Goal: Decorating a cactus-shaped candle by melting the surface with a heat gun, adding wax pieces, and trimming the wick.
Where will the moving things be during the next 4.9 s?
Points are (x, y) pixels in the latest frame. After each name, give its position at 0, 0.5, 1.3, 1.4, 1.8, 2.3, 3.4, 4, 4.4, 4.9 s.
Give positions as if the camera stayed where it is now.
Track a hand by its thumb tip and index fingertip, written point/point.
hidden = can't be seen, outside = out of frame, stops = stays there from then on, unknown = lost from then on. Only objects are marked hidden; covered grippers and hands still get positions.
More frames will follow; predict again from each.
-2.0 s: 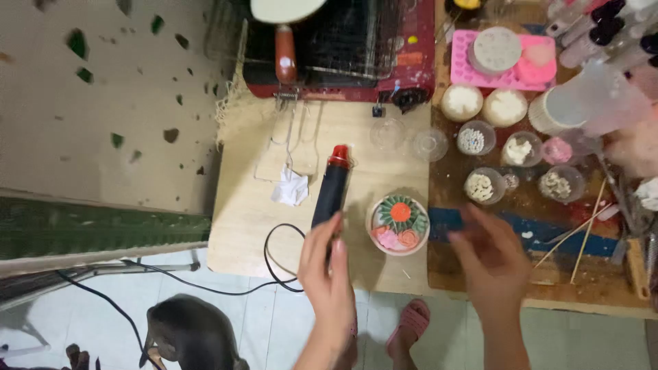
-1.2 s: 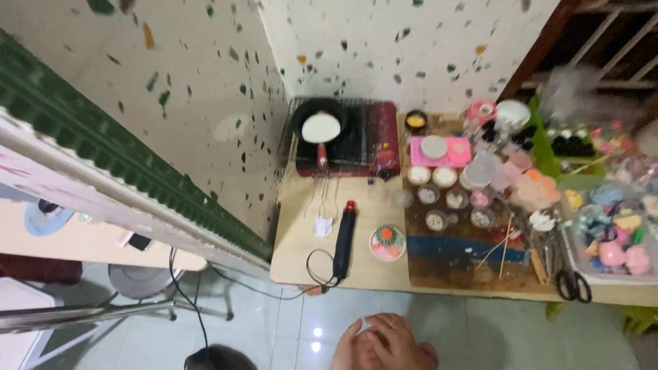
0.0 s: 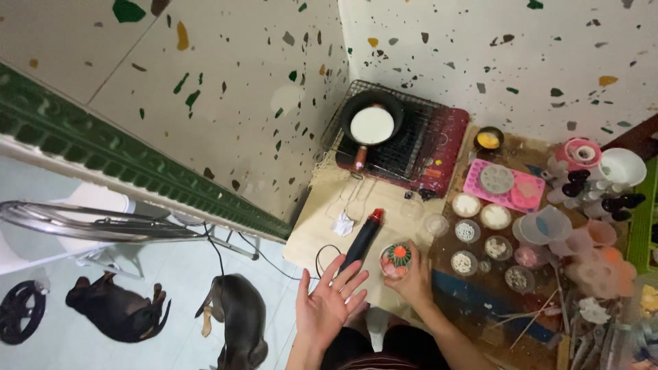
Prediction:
cactus candle in a cream pot: (397, 260) (421, 244) (498, 286) (499, 288) (504, 299) (511, 317) (514, 310) (501, 312) (492, 294) (480, 281)
orange wax flower: (400, 252) (445, 216) (571, 256) (574, 259) (584, 280) (588, 299) (593, 299) (544, 281) (532, 260) (507, 255)
left hand: (304, 270)/(344, 257) (382, 251)/(409, 213) (418, 225)/(505, 256) (419, 226)/(513, 257) (413, 238)/(504, 261) (429, 255)/(536, 282) (429, 264)/(520, 278) (410, 264)/(525, 248) (412, 246)/(517, 242) (405, 253)/(501, 229)
right hand: (386, 278)/(411, 239) (405, 284)/(473, 180) (573, 286)/(572, 227) (576, 290)/(572, 231) (601, 290)/(593, 239) (589, 298)/(587, 268) (571, 310)/(594, 244) (639, 332)/outside (549, 341)/(567, 319) (457, 353)/(633, 246)

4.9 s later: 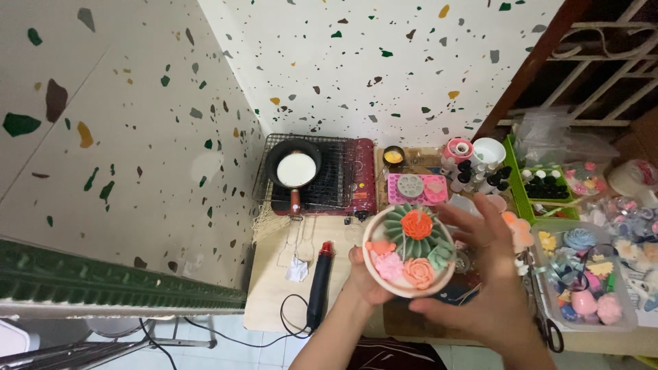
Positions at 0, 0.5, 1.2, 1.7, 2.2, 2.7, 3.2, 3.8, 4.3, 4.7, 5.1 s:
cactus candle in a cream pot: (409, 250) (392, 239) (405, 243) (380, 232) (350, 282) (338, 250) (350, 198) (362, 181) stops
orange wax flower: (416, 224) (395, 212) (414, 224) (386, 219) (351, 273) (337, 228) (344, 161) (360, 139) stops
left hand: (357, 250)/(419, 214) (349, 219)/(408, 208) (357, 256)/(412, 213) (323, 240)/(345, 239) (276, 331)/(293, 317) (301, 263)/(331, 250) (310, 176)/(352, 152) (329, 155)/(378, 141) (309, 167)/(362, 138) (309, 168)/(368, 141) (317, 169)/(371, 146)
right hand: (409, 304)/(476, 195) (385, 284)/(454, 181) (392, 294)/(455, 179) (370, 257)/(403, 192) (349, 303)/(352, 254) (344, 284)/(338, 193) (443, 262)/(499, 164) (522, 242)/(550, 231) (484, 225)/(501, 213) (474, 233)/(476, 228) (484, 209)/(478, 217)

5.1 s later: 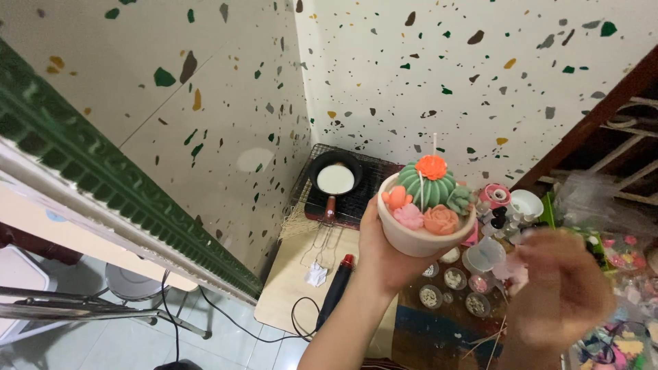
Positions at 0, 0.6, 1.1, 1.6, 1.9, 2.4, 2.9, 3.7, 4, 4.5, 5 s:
cactus candle in a cream pot: (426, 208) (427, 182) (426, 165) (416, 204) (407, 244) (385, 294) (369, 312) (369, 304) stops
orange wax flower: (431, 168) (429, 137) (428, 120) (418, 177) (410, 224) (394, 281) (373, 304) (373, 296) stops
wire grill rack with long handle: (342, 185) (342, 185) (342, 185) (342, 185) (342, 185) (342, 185) (342, 185) (357, 185) stops
black saucepan with wooden handle: (335, 174) (335, 174) (335, 174) (335, 174) (335, 174) (335, 174) (335, 174) (351, 173) (349, 176) stops
left hand: (387, 186)/(442, 176) (382, 170)/(435, 153) (364, 159)/(417, 127) (363, 183)/(413, 152) (358, 216)/(402, 196) (347, 281)/(370, 277) (307, 259)/(308, 259) (350, 248)/(344, 247) (349, 249)/(342, 248) (350, 245)/(334, 233) (409, 308)/(412, 281)
right hand: (544, 252)/(534, 260) (592, 267)/(567, 205) (564, 270)/(544, 205) (532, 243)/(548, 211) (403, 283)/(470, 185) (376, 325)/(410, 257) (363, 337)/(382, 286) (364, 346)/(396, 304) (366, 347)/(400, 309) (402, 333)/(414, 323) (444, 308)/(415, 292)

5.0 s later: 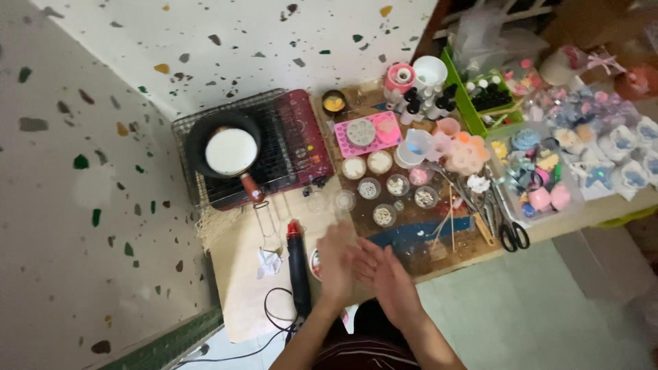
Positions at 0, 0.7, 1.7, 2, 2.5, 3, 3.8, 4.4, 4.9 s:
pale pink silicone cup: (437, 147) (444, 141) (454, 157) (441, 207) (443, 204) (473, 206) (501, 182) (498, 177) (472, 197)
left hand: (361, 257)/(351, 229) (323, 249)/(307, 240) (404, 220)/(398, 215) (415, 186)/(438, 190) (411, 183)/(434, 186) (461, 183)/(428, 149) (502, 169)/(452, 136) (517, 180)/(464, 136) (464, 207)/(458, 173)
right hand: (391, 247)/(358, 244) (450, 161)/(453, 151) (458, 174)/(454, 165) (470, 228)/(463, 217) (450, 227)/(466, 168) (502, 236)/(463, 178) (550, 168)/(483, 136) (558, 168)/(481, 134) (557, 144)/(488, 114)

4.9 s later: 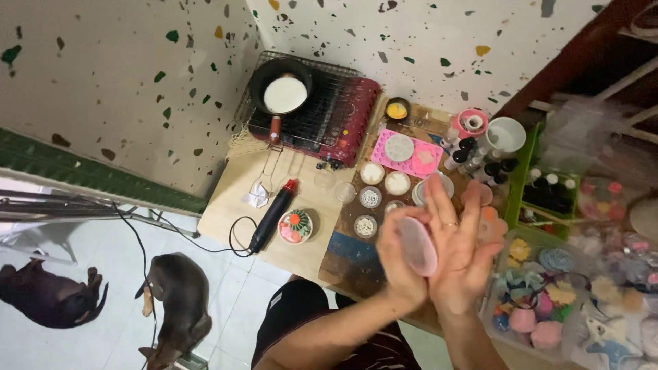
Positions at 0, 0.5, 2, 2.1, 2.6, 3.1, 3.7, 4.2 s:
pale pink silicone cup: (417, 246) (443, 261) (386, 271) (381, 267) (384, 264) stops
left hand: (389, 238)/(418, 216) (392, 220)/(446, 221) (333, 247)/(339, 246) (324, 246)/(334, 241) (336, 244)/(352, 240) (452, 263)/(448, 226) (297, 236)/(290, 226) (302, 235)/(296, 221)
right hand: (510, 244)/(483, 183) (430, 260)/(451, 225) (378, 276)/(394, 260) (372, 269)/(387, 255) (376, 263)/(399, 243) (446, 253)/(420, 228) (444, 265)/(439, 268) (423, 291)/(421, 291)

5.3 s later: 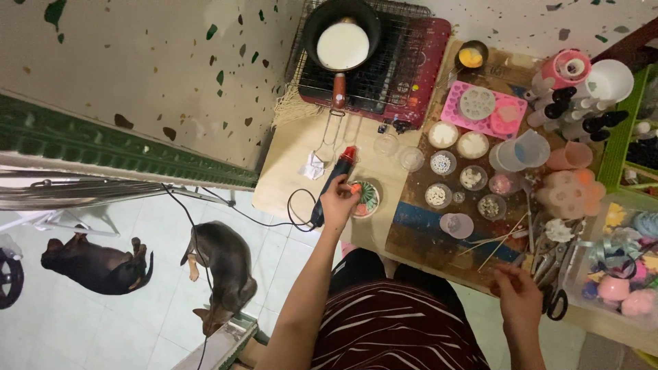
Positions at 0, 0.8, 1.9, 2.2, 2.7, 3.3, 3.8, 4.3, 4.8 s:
black heat gun with red nozzle: (334, 182) (334, 182) (307, 210) (315, 238) (390, 276) (394, 256) (407, 244) (438, 226) (440, 225)
pale pink silicone cup: (456, 225) (456, 225) (454, 220) (410, 223) (407, 224) (407, 224) (407, 224) hidden hidden
left hand: (359, 192)/(346, 176) (349, 191)/(338, 177) (297, 237)/(290, 213) (303, 254)/(305, 227) (375, 322)/(390, 272) (372, 284)/(396, 270) (391, 281)/(422, 269) (427, 244)/(454, 216) (428, 243)/(455, 217)
right hand: (499, 270)/(498, 267) (488, 274)/(488, 269) (445, 228)/(465, 210) (400, 235)/(421, 211) (400, 269)/(403, 244) (403, 253)/(407, 232) (402, 256)/(418, 234) (410, 232)/(433, 220) (411, 232)/(442, 218)

